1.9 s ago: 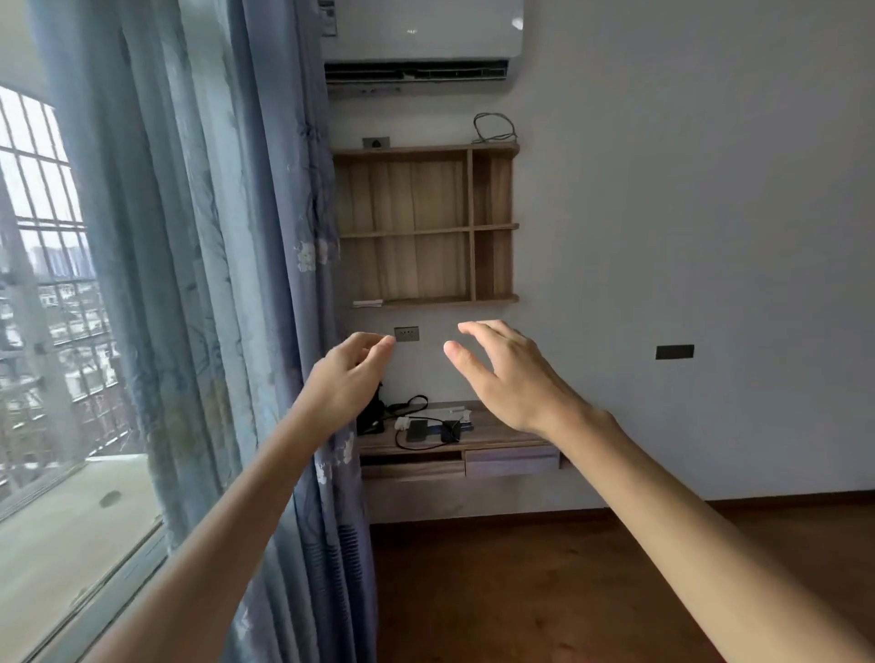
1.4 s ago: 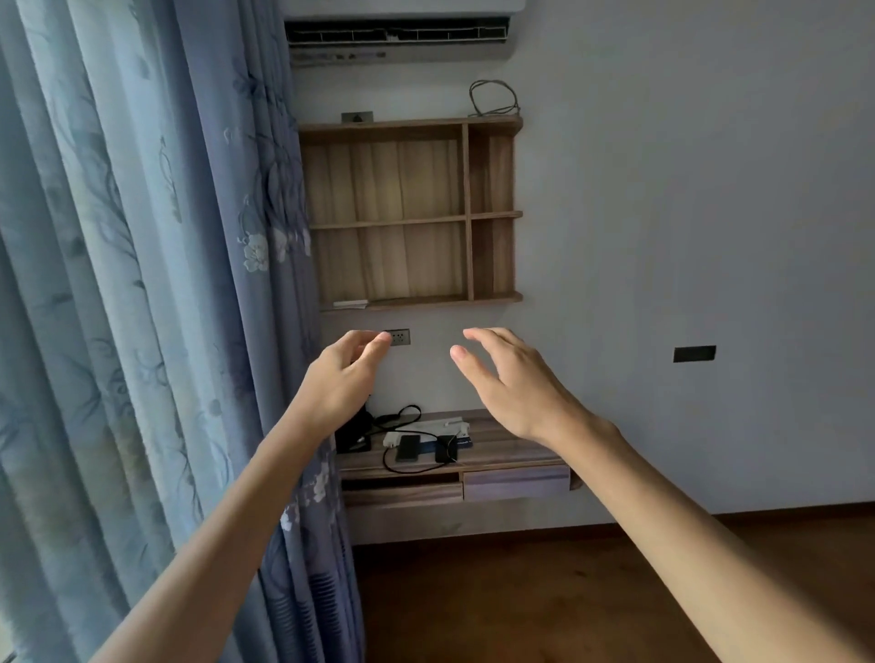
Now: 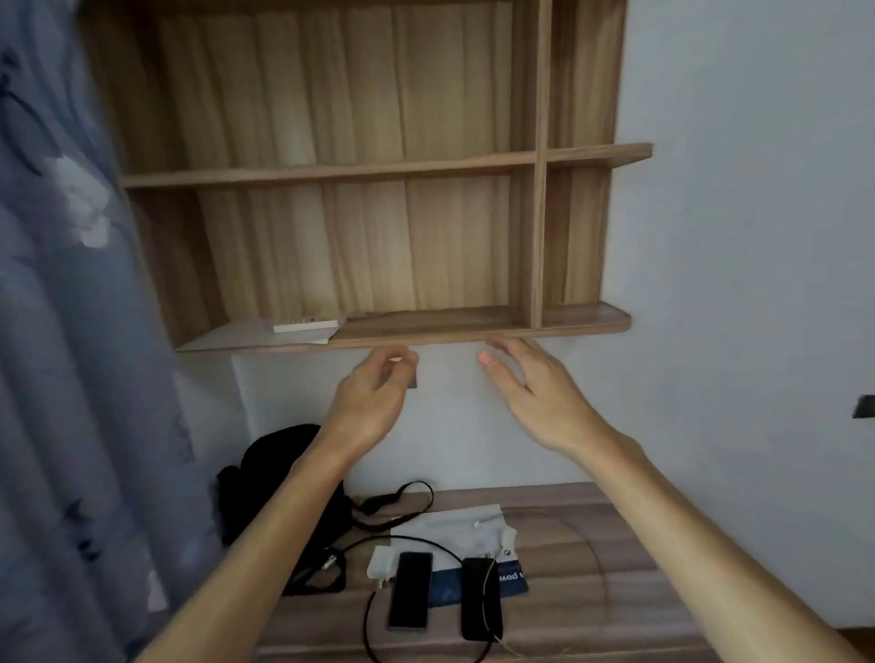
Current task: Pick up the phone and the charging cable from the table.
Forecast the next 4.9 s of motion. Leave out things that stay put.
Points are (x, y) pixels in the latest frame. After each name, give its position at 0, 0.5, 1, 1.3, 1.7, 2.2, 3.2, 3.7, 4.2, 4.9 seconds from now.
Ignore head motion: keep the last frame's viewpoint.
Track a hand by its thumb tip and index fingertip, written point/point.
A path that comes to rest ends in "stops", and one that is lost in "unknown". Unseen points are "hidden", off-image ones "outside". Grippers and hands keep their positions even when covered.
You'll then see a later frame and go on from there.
black smartphone: (481, 597) (481, 597) (481, 597) (481, 597) (481, 597) (481, 597) (481, 597) (483, 599) (503, 553) (466, 536)
left hand: (410, 354)/(418, 355) (420, 329)/(427, 331) (422, 355)/(429, 353) (415, 376)/(422, 375) (410, 427)/(416, 435) (416, 502)/(413, 523) (466, 574)/(468, 589) (480, 571)/(479, 584) (489, 533)/(490, 539) (478, 511)/(467, 514)
right hand: (484, 353)/(485, 338) (457, 339)/(460, 330) (432, 354)/(436, 350) (431, 380)/(436, 377) (439, 430)/(442, 428) (469, 496)/(472, 496) (495, 600)/(500, 586) (496, 597)/(493, 600) (507, 550)/(511, 553) (495, 546)/(489, 548)

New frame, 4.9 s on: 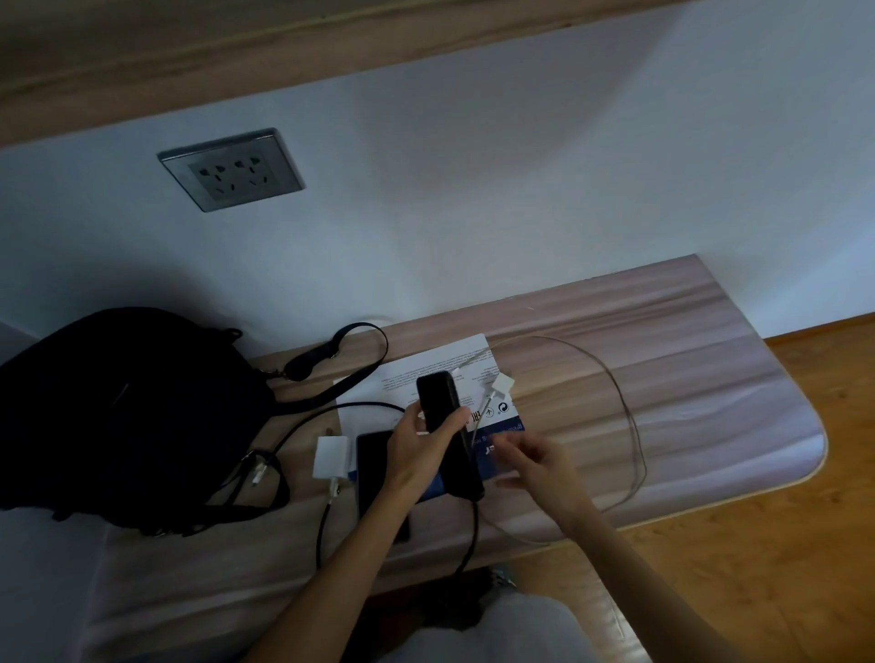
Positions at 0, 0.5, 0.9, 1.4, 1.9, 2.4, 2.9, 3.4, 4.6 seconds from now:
black smartphone: (450, 435) (427, 454) (439, 465) (436, 421) (382, 357) (258, 354) (67, 389) (299, 379) outside
white charger with light cable: (533, 407) (533, 407) (510, 416) (490, 409) (486, 357) (438, 341) (446, 351) (551, 401) outside
left hand: (467, 408)/(447, 401) (441, 425)/(428, 423) (454, 433)/(443, 429) (452, 381)/(466, 380) (387, 297)/(437, 298) (288, 246)/(410, 264) (129, 250)/(303, 262) (324, 281)/(392, 297) outside
right hand: (497, 447)/(488, 452) (495, 519)/(500, 525) (484, 459)/(489, 465) (471, 422)/(475, 430) (514, 358)/(496, 391) (400, 372)/(424, 312) (478, 383)/(473, 408) (530, 378)/(520, 412) outside

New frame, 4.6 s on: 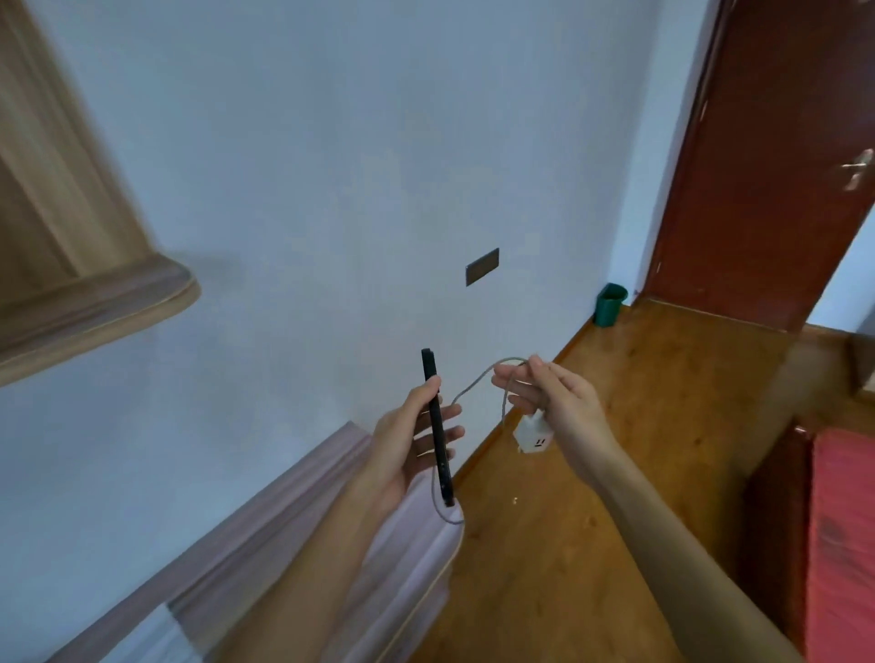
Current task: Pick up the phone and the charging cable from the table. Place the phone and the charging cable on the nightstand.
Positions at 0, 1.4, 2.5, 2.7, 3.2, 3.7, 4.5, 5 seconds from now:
black smartphone: (437, 427) (663, 262) (783, 202) (795, 191) (863, 195) outside outside outside
white charger with light cable: (526, 417) (732, 269) (839, 193) (851, 185) outside outside outside outside
left hand: (444, 383)/(449, 399) (680, 231)/(669, 252) (802, 180)/(790, 194) (812, 170)/(804, 183) outside outside outside outside
right hand: (533, 359)/(502, 369) (751, 238)/(730, 243) (860, 171)/(841, 175) outside/(858, 167) outside outside outside outside

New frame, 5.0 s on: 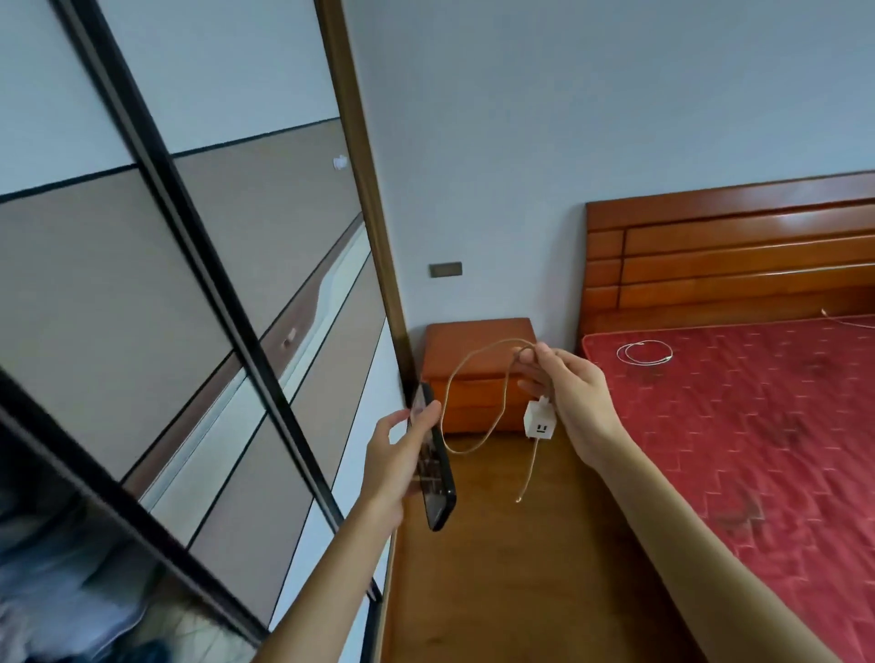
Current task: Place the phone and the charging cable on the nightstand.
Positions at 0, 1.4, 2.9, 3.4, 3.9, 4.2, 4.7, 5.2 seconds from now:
black smartphone: (433, 458) (435, 251) (436, 242) (437, 286) (440, 322) (443, 322) stops
white charger with light cable: (536, 413) (477, 242) (453, 262) (451, 305) (458, 337) (461, 338) (467, 332) (466, 339)
left hand: (441, 402)/(416, 405) (441, 247)/(435, 259) (444, 251)/(441, 262) (444, 294)/(431, 305) (449, 331)/(432, 338) (452, 333)/(435, 337) (455, 333)/(437, 337) (454, 340)/(435, 342)
right hand: (539, 346)/(517, 358) (482, 221)/(471, 227) (444, 251)/(441, 254) (445, 294)/(441, 297) (448, 333)/(445, 332) (457, 334)/(453, 335) (458, 334)/(467, 324) (459, 340)/(466, 331)

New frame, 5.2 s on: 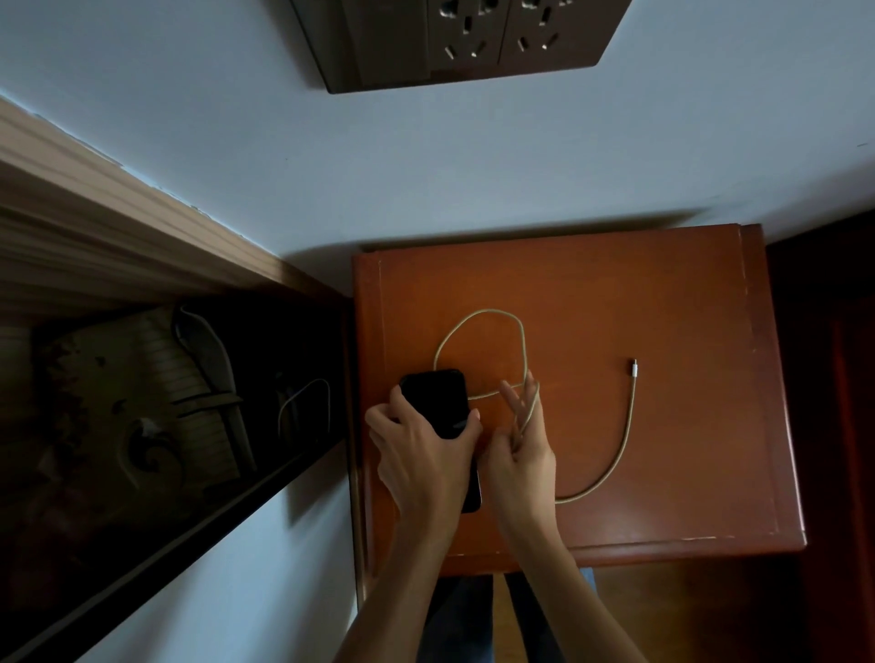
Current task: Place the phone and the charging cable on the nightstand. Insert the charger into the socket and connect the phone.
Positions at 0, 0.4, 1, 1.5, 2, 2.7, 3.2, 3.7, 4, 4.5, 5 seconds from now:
white charger with light cable: (528, 403) (522, 411) (543, 418) (547, 403) (558, 405) (626, 398) (645, 304) (498, 88) (487, 85) (478, 68) (479, 44)
left hand: (479, 408)/(397, 391) (475, 412)/(395, 397) (471, 410)/(391, 390) (487, 405)/(446, 369) (531, 396)/(544, 394) (519, 417)/(532, 409) (451, 375)/(470, 354) (419, 113)/(452, 82) (436, 100)/(450, 98) (449, 79)/(446, 94) (460, 46)/(450, 128)
right hand: (502, 430)/(531, 370) (497, 413)/(492, 381) (590, 380)/(593, 348) (576, 387)/(615, 351) (546, 422)/(558, 403) (649, 397)/(674, 389) (672, 318)/(625, 270) (503, 119)/(476, 116) (492, 119)/(470, 115) (472, 98)/(466, 101) (481, 68)/(480, 73)

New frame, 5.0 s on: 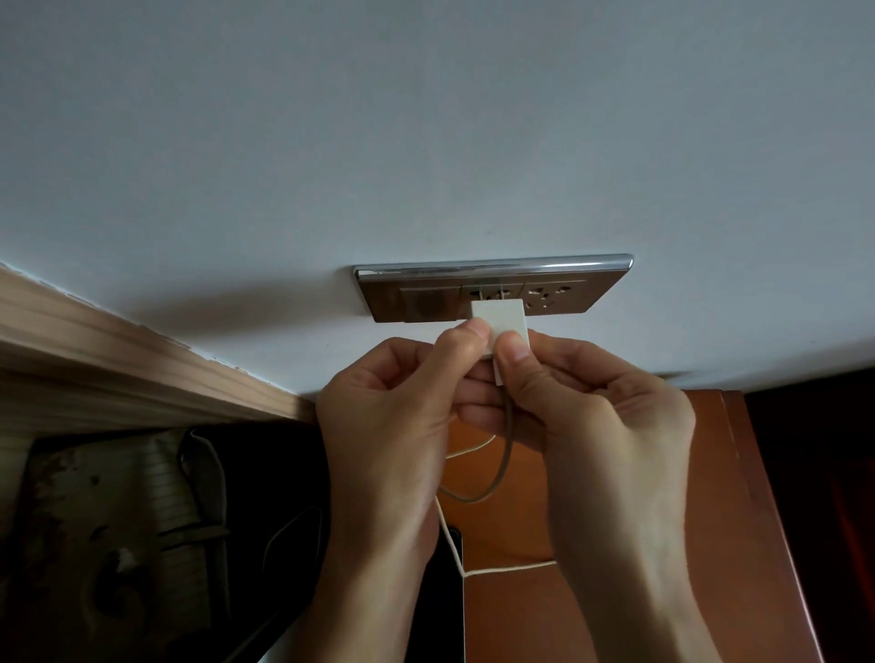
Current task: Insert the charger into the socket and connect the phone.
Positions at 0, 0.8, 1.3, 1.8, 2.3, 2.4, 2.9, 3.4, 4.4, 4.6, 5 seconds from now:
left hand: (486, 335)/(472, 367) (486, 327)/(475, 368) (485, 339)/(462, 386) (493, 333)/(490, 381) (485, 336)/(471, 382) (488, 336)/(474, 373) (485, 346)/(443, 392) (493, 313)/(462, 364) (487, 311)/(461, 362) (504, 312)/(461, 368) (485, 324)/(459, 378)
right hand: (500, 349)/(499, 344) (500, 337)/(488, 344) (497, 350)/(483, 347) (519, 330)/(503, 339) (515, 345)/(508, 330) (512, 346)/(516, 319) (495, 351)/(505, 331) (506, 330)/(498, 329) (508, 318)/(498, 329) (508, 325)/(500, 333) (505, 335)/(503, 339)

